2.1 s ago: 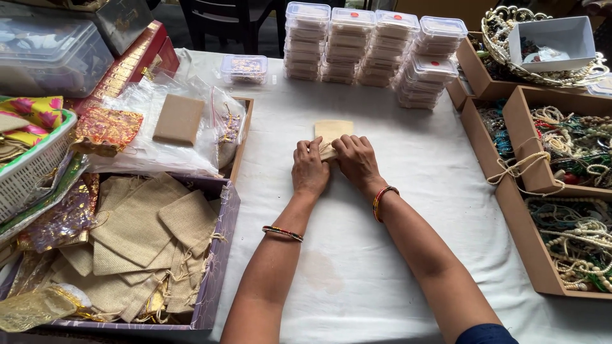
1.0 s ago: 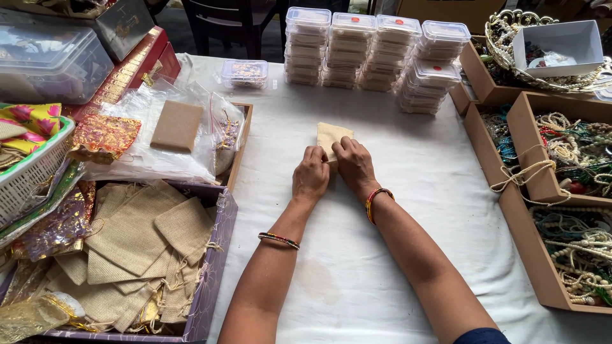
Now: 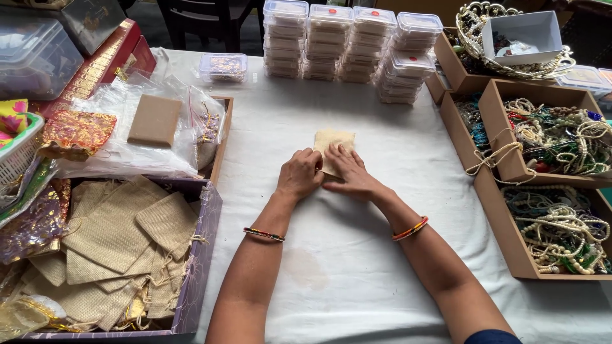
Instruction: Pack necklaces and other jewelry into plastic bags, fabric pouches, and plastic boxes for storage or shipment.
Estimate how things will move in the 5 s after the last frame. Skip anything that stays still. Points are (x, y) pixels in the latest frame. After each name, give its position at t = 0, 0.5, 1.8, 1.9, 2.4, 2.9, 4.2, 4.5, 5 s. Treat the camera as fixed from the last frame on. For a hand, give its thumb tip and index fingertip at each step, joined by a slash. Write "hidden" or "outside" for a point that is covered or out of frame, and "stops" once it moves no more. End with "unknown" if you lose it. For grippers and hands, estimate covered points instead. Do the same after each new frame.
small beige jute pouch: (334, 151) (332, 151) (334, 150) (335, 148) (333, 148) (333, 147) (339, 166) (335, 168) (333, 168)
left hand: (318, 170)/(317, 169) (323, 166)/(321, 167) (332, 167)/(327, 156) (332, 167)/(326, 153) (331, 169)/(329, 165) (336, 179)/(336, 160) (330, 163)/(329, 162) (344, 182)/(343, 164) (339, 178)/(337, 140)
right hand: (324, 187)/(327, 151) (340, 179)/(334, 171) (335, 180)/(335, 159) (332, 177)/(334, 168) (337, 168)/(336, 161) (336, 166)/(334, 162) (337, 170)/(340, 148) (337, 176)/(339, 168) (332, 178)/(330, 162)

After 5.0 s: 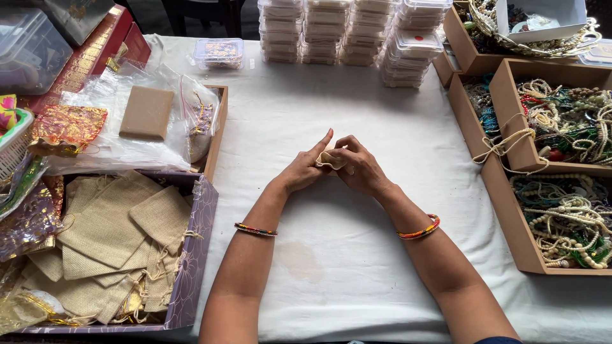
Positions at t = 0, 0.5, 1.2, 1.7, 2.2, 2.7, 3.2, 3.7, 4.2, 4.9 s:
small beige jute pouch: (331, 161) (329, 157) (334, 162) (332, 153) (330, 159) (337, 161) (336, 158) (338, 155) (337, 144) (336, 144)
left hand: (336, 171)/(334, 131) (329, 158)/(323, 152) (328, 161)/(326, 145) (325, 150)/(324, 143) (329, 148)/(321, 147) (335, 155)/(327, 151) (329, 152)/(338, 137) (328, 157)/(337, 140) (329, 149)/(329, 146) (324, 151)/(324, 152)
right hand: (329, 171)/(327, 155) (334, 163)/(336, 159) (331, 162)/(337, 152) (338, 157)/(342, 153) (340, 151)/(349, 146) (345, 144)/(351, 124) (351, 140)/(345, 148) (342, 147)/(336, 148) (337, 150)/(347, 142) (335, 153)/(340, 147)

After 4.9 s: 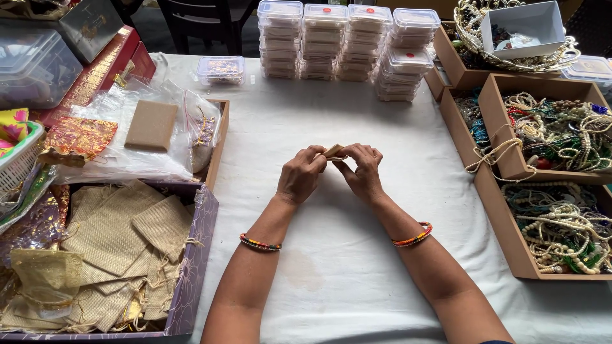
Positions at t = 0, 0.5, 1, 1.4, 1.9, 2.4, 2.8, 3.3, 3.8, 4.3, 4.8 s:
small beige jute pouch: (334, 153) (334, 153) (339, 166) (332, 161) (336, 159) (342, 173) (341, 171) (338, 164) (327, 161) (334, 170) (334, 158)
left hand: (322, 160)/(322, 161) (321, 161)/(323, 160) (331, 180)/(341, 150) (329, 168)/(332, 152) (332, 165)/(326, 159) (341, 181)/(348, 162) (339, 176)/(343, 150) (339, 171)/(336, 143) (320, 157)/(338, 142) (329, 165)/(327, 165) (329, 159)/(327, 150)
right hand: (333, 162)/(337, 156) (340, 154)/(345, 138) (354, 145)/(349, 148) (333, 159)/(345, 137) (344, 152)/(344, 146) (358, 141)/(354, 144) (360, 140)/(355, 138) (356, 143)/(356, 133) (360, 144)/(366, 126) (336, 164)/(332, 148) (337, 160)/(336, 151)

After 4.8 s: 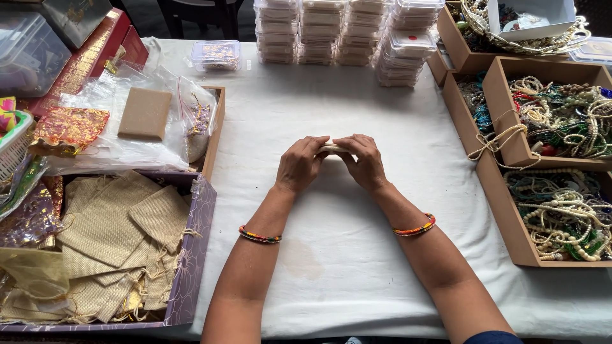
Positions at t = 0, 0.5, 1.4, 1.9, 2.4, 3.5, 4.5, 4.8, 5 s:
small beige jute pouch: (333, 150) (334, 147) (341, 158) (330, 131) (332, 153) (334, 154) (330, 146) (333, 149) (332, 152)
left hand: (327, 151)/(325, 142) (334, 163)/(331, 144) (339, 164)/(326, 153) (316, 142)/(322, 126) (320, 153)/(324, 148) (328, 157)/(317, 139) (308, 149)/(321, 141) (322, 146)/(321, 146) (326, 151)/(321, 138)
right hand: (336, 152)/(334, 143) (343, 149)/(341, 146) (348, 142)/(347, 146) (343, 142)/(355, 119) (342, 157)/(337, 144) (342, 143)/(350, 128) (334, 149)/(335, 138) (350, 138)/(342, 138) (344, 141)/(347, 127)

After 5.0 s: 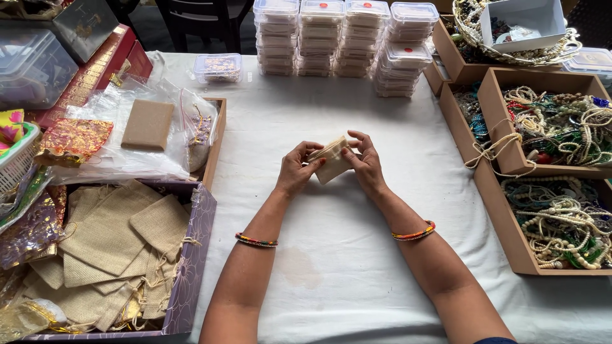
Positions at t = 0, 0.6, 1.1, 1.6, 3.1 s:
left hand: (326, 159)/(322, 146) (329, 163)/(320, 158) (332, 164)/(328, 159) (332, 163)/(319, 157) (319, 152)/(320, 138)
right hand: (344, 149)/(347, 135) (337, 161)/(339, 153) (339, 154)/(341, 152) (350, 144)/(346, 138) (324, 166)/(325, 157)

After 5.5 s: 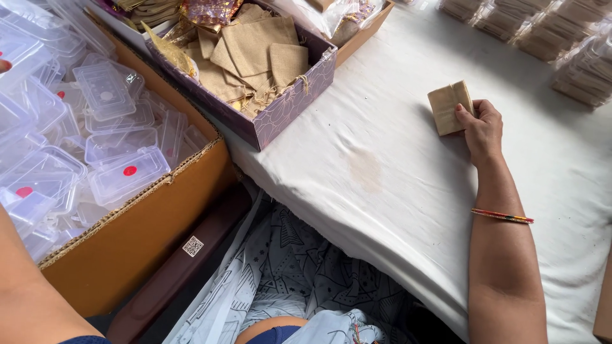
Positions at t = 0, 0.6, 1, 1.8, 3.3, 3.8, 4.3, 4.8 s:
small beige jute pouch: (450, 107) (465, 110) (491, 105) (430, 119) (432, 123) (431, 123) (429, 121) (434, 117)
small clear plastic box with hinged lid: hidden (400, 110) (433, 124) (434, 121) (435, 123) (433, 123) (431, 123) (435, 118)
right hand: (458, 106)/(461, 108) (473, 110)/(474, 111) (501, 108)/(500, 111) (438, 125)/(442, 116) (422, 141)/(453, 113) (428, 145)/(443, 127) (432, 141)/(444, 126) (442, 132)/(447, 123)

